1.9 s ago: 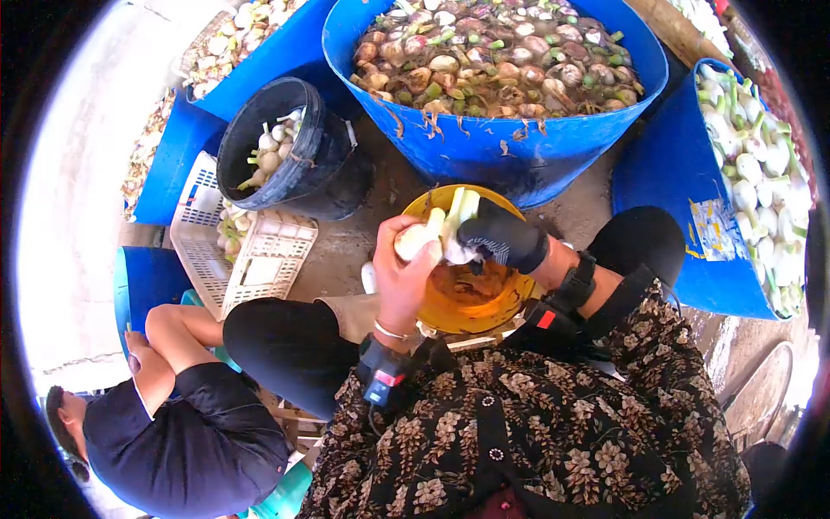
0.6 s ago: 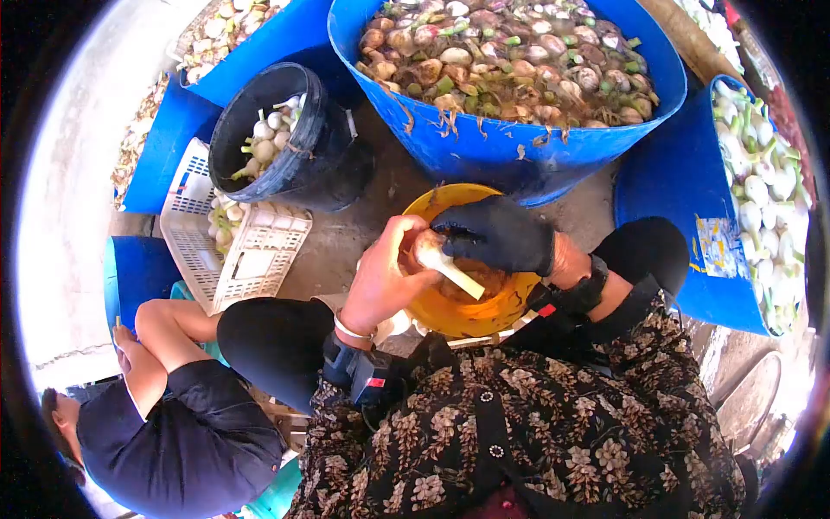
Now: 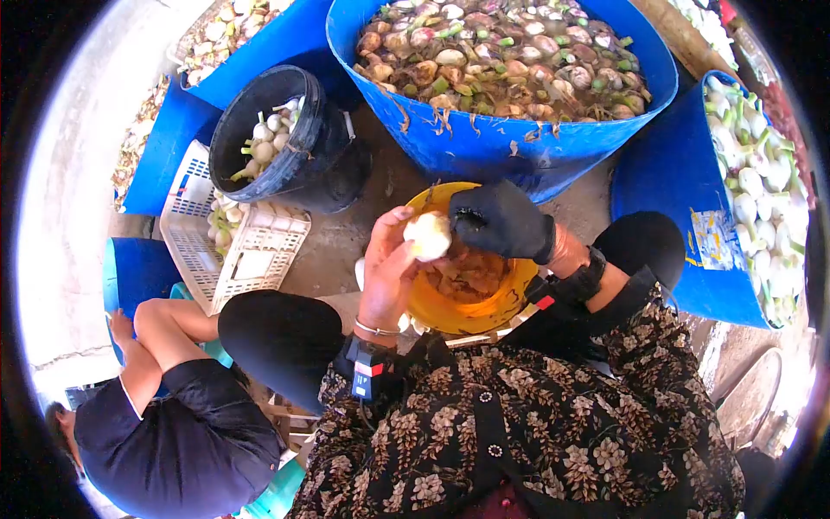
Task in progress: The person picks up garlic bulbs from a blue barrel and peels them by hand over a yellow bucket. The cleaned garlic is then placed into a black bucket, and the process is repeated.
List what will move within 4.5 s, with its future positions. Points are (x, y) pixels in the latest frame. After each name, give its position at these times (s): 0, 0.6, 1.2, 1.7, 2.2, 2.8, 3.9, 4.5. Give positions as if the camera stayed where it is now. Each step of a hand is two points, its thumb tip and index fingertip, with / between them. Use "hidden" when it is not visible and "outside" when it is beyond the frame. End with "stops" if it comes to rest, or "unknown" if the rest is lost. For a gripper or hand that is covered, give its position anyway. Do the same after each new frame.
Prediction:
white garlic bulb with long pale stem: (428, 236) (413, 266) (394, 256) (418, 246) (417, 242) (460, 272) (444, 266) (415, 249)
left hand: (416, 239)/(411, 208) (396, 231)/(421, 236) (357, 227)/(386, 221) (394, 218)/(407, 216) (388, 214)/(403, 208) (470, 275)/(451, 236) (461, 279)/(441, 245) (423, 257)/(409, 227)
right hand: (457, 231)/(464, 221) (463, 244)/(468, 248) (454, 236)/(442, 216) (432, 253)/(427, 215) (442, 249)/(453, 234) (456, 204)/(454, 192) (473, 189)/(474, 195) (426, 258)/(426, 241)

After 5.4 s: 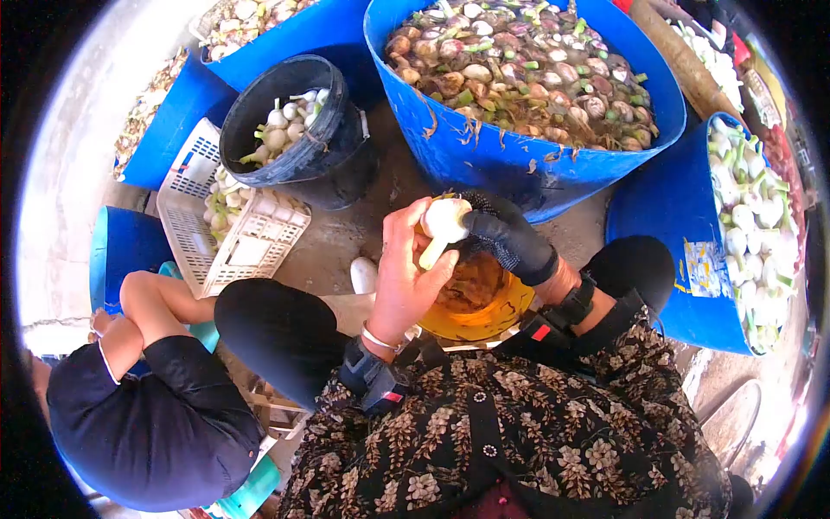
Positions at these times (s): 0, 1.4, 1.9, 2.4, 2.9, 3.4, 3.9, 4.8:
white garlic bulb with long pale stem: (446, 221) (267, 214) (243, 180) (226, 153) (214, 133) hidden hidden hidden
left hand: (453, 249)/(430, 205) (252, 207)/(268, 198) (227, 156)/(213, 144) (256, 134)/(257, 131) (190, 144)/(199, 151) (261, 136)/(266, 128) (459, 191)/(462, 186) (431, 185)/(474, 168)
right hand: (465, 217)/(447, 208) (449, 244)/(443, 241) (436, 265)/(432, 258) (442, 255)/(438, 247) (444, 259)/(442, 254) (453, 254)/(445, 241) (566, 44)/(562, 36) (473, 195)/(447, 132)

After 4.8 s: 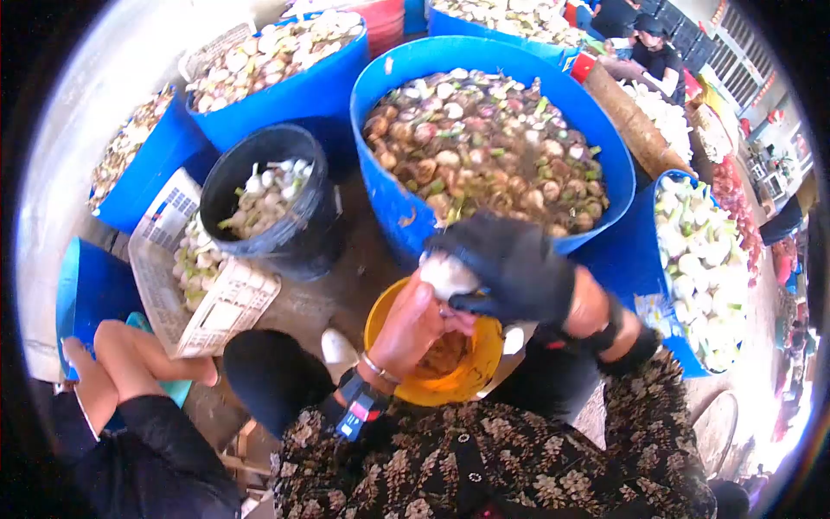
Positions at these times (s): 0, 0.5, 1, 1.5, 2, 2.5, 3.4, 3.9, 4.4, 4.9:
purplish garlic bulb with green stem: (447, 274) (420, 339) (426, 346) (433, 341) (432, 347) (439, 326) (423, 348) (398, 341) (416, 355) (402, 347)
left hand: (423, 285)/(455, 266) (436, 355)/(416, 313) (441, 363)/(421, 320) (444, 360)/(424, 317) (447, 360)/(433, 328) (403, 317)/(425, 314) (413, 334)/(423, 316) (394, 338)/(394, 312) (423, 353)/(417, 324) (408, 352)/(398, 322)
right hand: (458, 294)/(439, 243) (448, 338)/(434, 316) (449, 342)/(435, 327) (468, 323)/(462, 316) (439, 351)/(434, 342) (455, 309)/(450, 303) (451, 330)/(434, 324) (453, 353)/(445, 324) (416, 331)/(417, 322) (453, 320)/(449, 298)

